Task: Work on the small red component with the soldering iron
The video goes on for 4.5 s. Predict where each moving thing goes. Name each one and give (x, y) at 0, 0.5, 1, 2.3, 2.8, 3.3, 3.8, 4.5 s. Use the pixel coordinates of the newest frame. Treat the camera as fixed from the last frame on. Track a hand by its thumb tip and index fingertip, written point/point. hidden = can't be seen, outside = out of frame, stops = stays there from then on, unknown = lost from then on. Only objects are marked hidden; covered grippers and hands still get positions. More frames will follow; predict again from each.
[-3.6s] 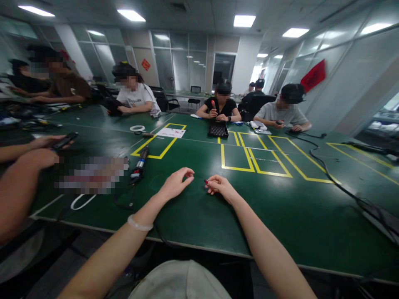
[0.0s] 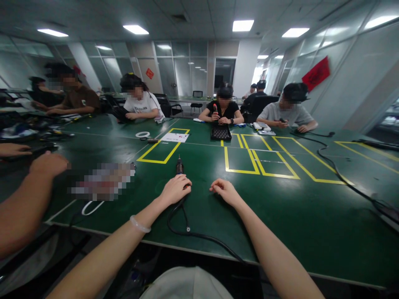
black corded soldering iron: (180, 176) (142, 169) (140, 168) (142, 172) (142, 172) (142, 172) (142, 172) (149, 171)
left hand: (190, 187)/(191, 187) (150, 179)/(153, 173) (147, 180)/(143, 176) (211, 188)/(211, 185) (211, 188)/(211, 184) (211, 188)/(210, 183) (202, 188)/(203, 182) (157, 185)/(152, 189)

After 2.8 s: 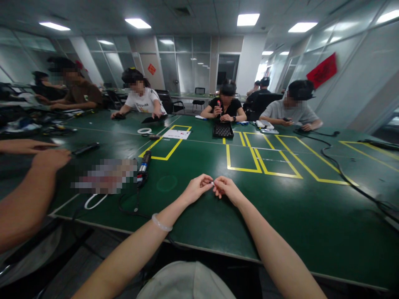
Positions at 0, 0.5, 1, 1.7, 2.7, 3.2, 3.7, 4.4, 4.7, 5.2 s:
black corded soldering iron: (143, 168) (143, 168) (143, 168) (151, 167) (203, 178) (203, 177) (201, 176) (177, 171) (154, 165) (152, 164)
left hand: (213, 185)/(213, 182) (213, 186)/(213, 181) (204, 185)/(205, 179) (159, 182)/(153, 185) (206, 202)/(202, 203) (207, 201)/(202, 204) (210, 189)/(209, 184) (183, 183)/(181, 182) (159, 176)/(159, 173) (153, 175)/(151, 170)
right hand: (214, 181)/(215, 184) (215, 180)/(216, 183) (214, 185)/(213, 183) (213, 187)/(212, 184) (211, 191)/(209, 191) (212, 188)/(210, 189) (217, 189)/(211, 188) stops

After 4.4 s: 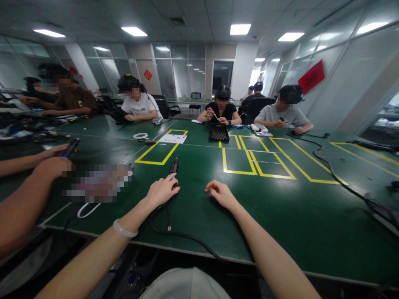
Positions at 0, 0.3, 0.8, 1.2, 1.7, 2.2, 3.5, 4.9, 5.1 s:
black corded soldering iron: (173, 175) (149, 170) (147, 169) (146, 171) (146, 171) (146, 171) (148, 172) (199, 180) (199, 180)
left hand: (179, 188)/(177, 186) (155, 181)/(155, 178) (149, 180)/(146, 176) (185, 179)/(186, 179) (210, 191)/(214, 182) (206, 188)/(207, 188) (147, 188)/(139, 195) (205, 201)/(199, 203) (205, 201)/(199, 202)

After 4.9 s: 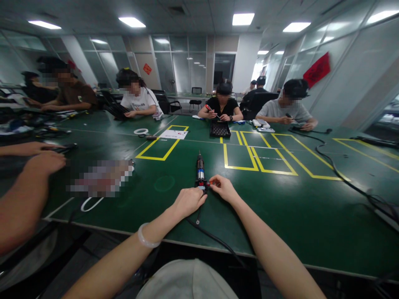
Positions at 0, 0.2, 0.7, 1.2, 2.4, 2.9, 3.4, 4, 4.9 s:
black corded soldering iron: (201, 174) (201, 174) (201, 175) (200, 173) (150, 165) (149, 166) (150, 165) (190, 171) (205, 172)
small red component: (208, 184) (207, 184) (207, 185) (210, 183) (151, 175) (151, 176) (152, 175) (195, 183) (211, 182)
left hand: (206, 195)/(200, 197) (206, 196)/(201, 197) (207, 193)/(201, 198) (209, 184)/(208, 184) (150, 177)/(144, 171) (151, 181)/(140, 188) (155, 180)/(156, 168) (195, 189)/(196, 175) (204, 186)/(208, 176)

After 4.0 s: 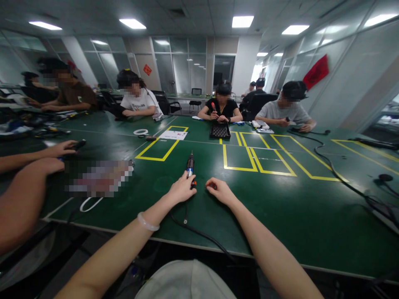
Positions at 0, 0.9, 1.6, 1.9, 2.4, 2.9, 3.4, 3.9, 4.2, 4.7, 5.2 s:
black corded soldering iron: (190, 172) (204, 173) (204, 174) (204, 173) (203, 173) (201, 172) (171, 167) (149, 165) stops
small red component: (195, 184) (210, 183) (209, 184) (209, 184) (208, 184) (207, 182) (177, 177) (151, 174) stops
left hand: (194, 189)/(195, 176) (203, 187)/(207, 177) (201, 184)/(207, 178) (200, 184)/(206, 178) (205, 184)/(208, 179) (206, 187)/(206, 183) (174, 179)/(174, 176) (153, 173)/(144, 168) (152, 176)/(142, 173) (147, 182)/(140, 186) (152, 175)/(144, 168)

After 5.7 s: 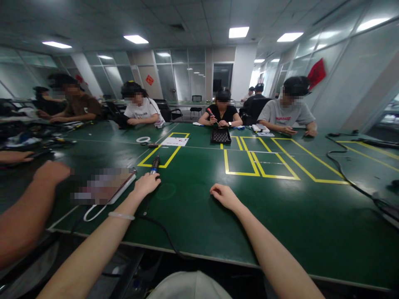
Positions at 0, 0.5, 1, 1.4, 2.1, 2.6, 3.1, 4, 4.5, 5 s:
black corded soldering iron: (153, 172) (179, 178) (203, 179) (202, 180) (201, 180) (201, 180) (201, 180) (201, 180) (186, 177) (148, 170)
left hand: (160, 179)/(159, 176) (186, 187)/(184, 185) (212, 192)/(208, 188) (210, 196)/(208, 185) (208, 197)/(207, 184) (208, 197)/(207, 184) (208, 197)/(207, 184) (211, 194)/(207, 188) (188, 192)/(189, 184) (151, 181)/(150, 175)

